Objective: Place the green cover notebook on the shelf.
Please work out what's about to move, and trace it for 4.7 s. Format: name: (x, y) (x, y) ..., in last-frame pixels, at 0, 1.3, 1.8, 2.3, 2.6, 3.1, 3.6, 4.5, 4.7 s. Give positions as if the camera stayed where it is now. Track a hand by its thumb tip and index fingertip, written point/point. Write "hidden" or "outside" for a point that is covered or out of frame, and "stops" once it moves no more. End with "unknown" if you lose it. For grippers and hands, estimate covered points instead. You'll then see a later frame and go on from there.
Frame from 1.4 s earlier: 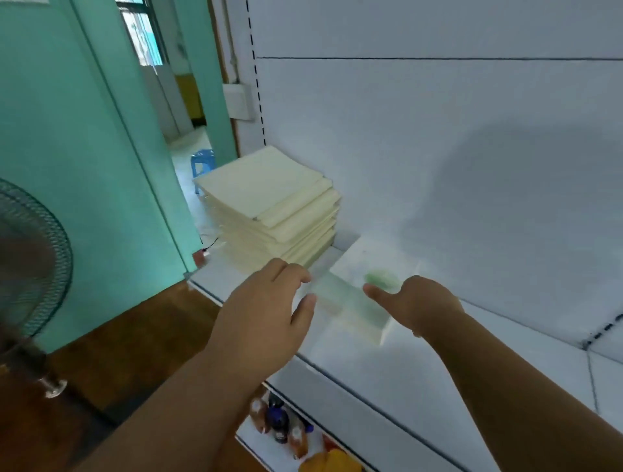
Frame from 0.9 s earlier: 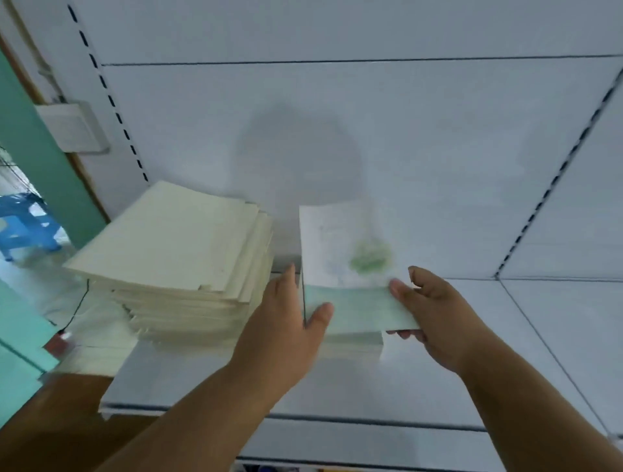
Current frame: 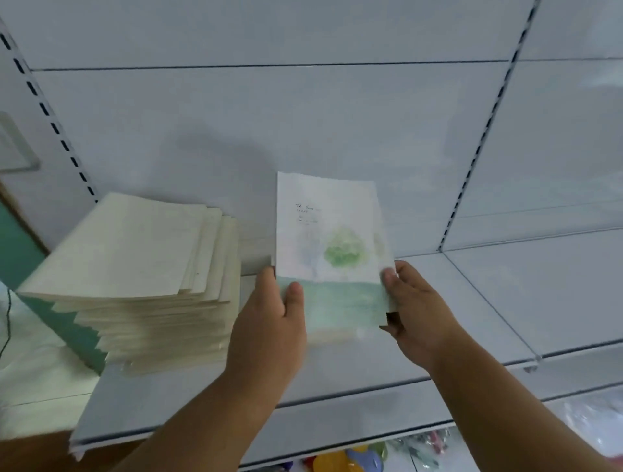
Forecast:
white and mint green notebook: (331, 253) outside outside (611, 252) stops
green notebook with red-roofed house: hidden hidden hidden hidden (322, 300) (322, 300) (326, 286) (326, 264) (403, 266)
left hand: (295, 280)/(288, 275) outside outside outside/(620, 261) (620, 380)/(582, 359) (409, 334)/(373, 308) (316, 291)/(293, 276) (282, 286)/(294, 290) (354, 278)/(355, 257)
right hand: (384, 271)/(370, 278) outside outside outside (566, 328)/(544, 309) (365, 292)/(393, 312) (349, 272)/(359, 283) (383, 270)/(377, 280) (456, 266)/(427, 270)

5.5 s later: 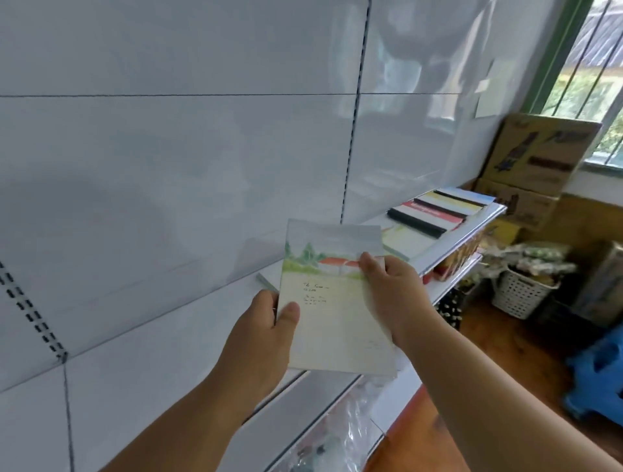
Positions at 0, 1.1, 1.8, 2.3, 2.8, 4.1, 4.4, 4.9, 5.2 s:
green notebook with red-roofed house: (334, 297) (397, 235) stops
green meadow cover notebook: outside outside outside outside outside outside outside (54, 430) (264, 328)
left hand: (289, 297)/(291, 311) (396, 236)/(387, 245) (356, 290)/(353, 303) outside unknown
right hand: (360, 246)/(359, 275) (397, 220)/(396, 224) (339, 279)/(337, 274) outside outside outside outside (116, 377)/(108, 418) (284, 295)/(289, 310)

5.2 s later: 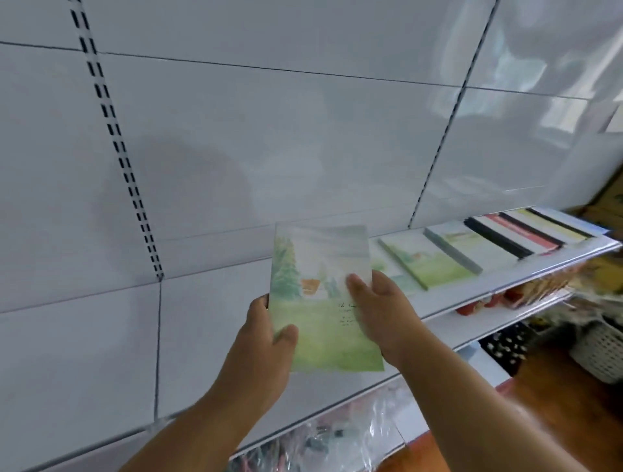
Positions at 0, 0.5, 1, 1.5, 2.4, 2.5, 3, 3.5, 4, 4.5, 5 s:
green meadow cover notebook: (323, 297) (440, 259) (422, 262) (424, 256) stops
white and mint green notebook bunch: outside outside outside outside outside outside outside outside outside outside (276, 283)
left hand: (288, 322)/(283, 298) (430, 270)/(422, 257) (433, 269)/(421, 267) (399, 252)/(387, 246) outside outside outside outside outside outside (247, 292)/(241, 291)
right hand: (349, 271)/(348, 288) (454, 243)/(476, 255) (427, 244)/(443, 241) (400, 233)/(409, 234) outside outside outside outside outside (56, 303)/(17, 333) (301, 265)/(304, 279)

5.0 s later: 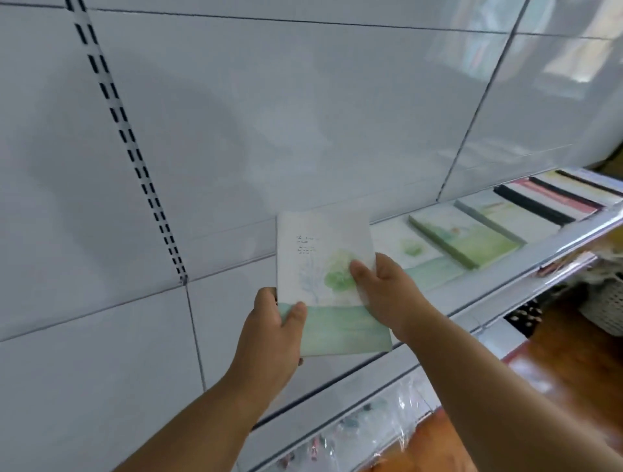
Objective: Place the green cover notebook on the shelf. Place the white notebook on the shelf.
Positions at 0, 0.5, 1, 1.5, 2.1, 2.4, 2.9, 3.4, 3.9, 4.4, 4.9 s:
white and mint green notebook bunch: (329, 284) (413, 251) (412, 252) hidden hidden hidden hidden hidden hidden hidden hidden
left hand: (298, 297)/(290, 296) (401, 261)/(390, 269) (401, 258)/(382, 262) outside unknown
right hand: (351, 260)/(351, 273) (412, 232)/(426, 233) (401, 234)/(415, 223) (114, 449)/(166, 431) unknown

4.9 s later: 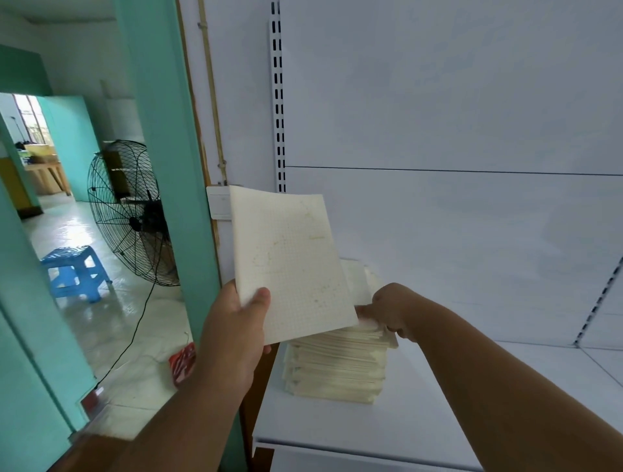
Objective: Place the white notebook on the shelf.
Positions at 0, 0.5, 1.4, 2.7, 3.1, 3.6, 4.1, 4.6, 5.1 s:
cream white notebook: (289, 263) (329, 261) outside outside stops
cream white notebook: hidden hidden (332, 289) (332, 289) (332, 289) (332, 289) (332, 289) (323, 273) (338, 297)
left hand: (262, 286)/(260, 281) (286, 272)/(292, 276) outside outside outside (488, 367)/(486, 402) (321, 292)/(284, 287) (296, 265)/(290, 265) (309, 293)/(297, 288)
right hand: (350, 312)/(381, 319) (389, 272)/(401, 295) outside outside outside (475, 314)/(485, 331) (401, 291)/(414, 309) (391, 258)/(405, 270) (401, 274)/(412, 293)

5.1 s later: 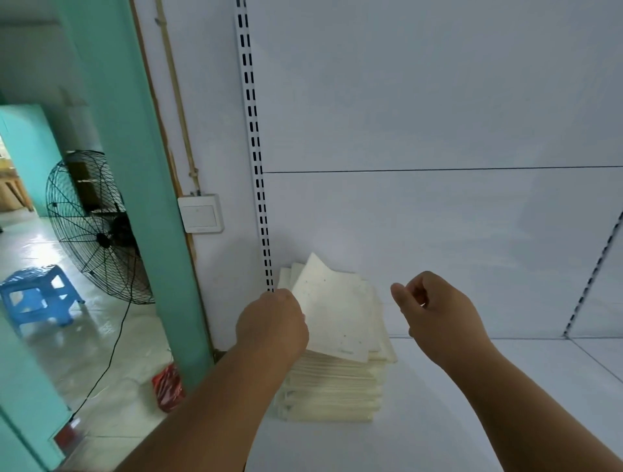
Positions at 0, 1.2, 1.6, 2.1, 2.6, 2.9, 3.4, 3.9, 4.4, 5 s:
cream white notebook: (329, 309) (609, 341) outside outside stops
cream white notebook: hidden (301, 297) (301, 297) (301, 297) (301, 297) (314, 304) (302, 270) (255, 291) (317, 270) (478, 366)
left hand: (298, 310)/(284, 304) (568, 344)/(574, 339) outside outside (434, 317)/(423, 337) (339, 319)/(329, 341) (307, 293)/(288, 291) (248, 315)/(241, 316) (297, 291)/(292, 285) (499, 363)/(491, 383)
right hand: (396, 284)/(409, 304) outside outside outside (434, 309)/(442, 336) (340, 319)/(377, 338) (371, 277)/(373, 291) (322, 335)/(350, 333) (388, 275)/(372, 298) (545, 335)/(543, 349)

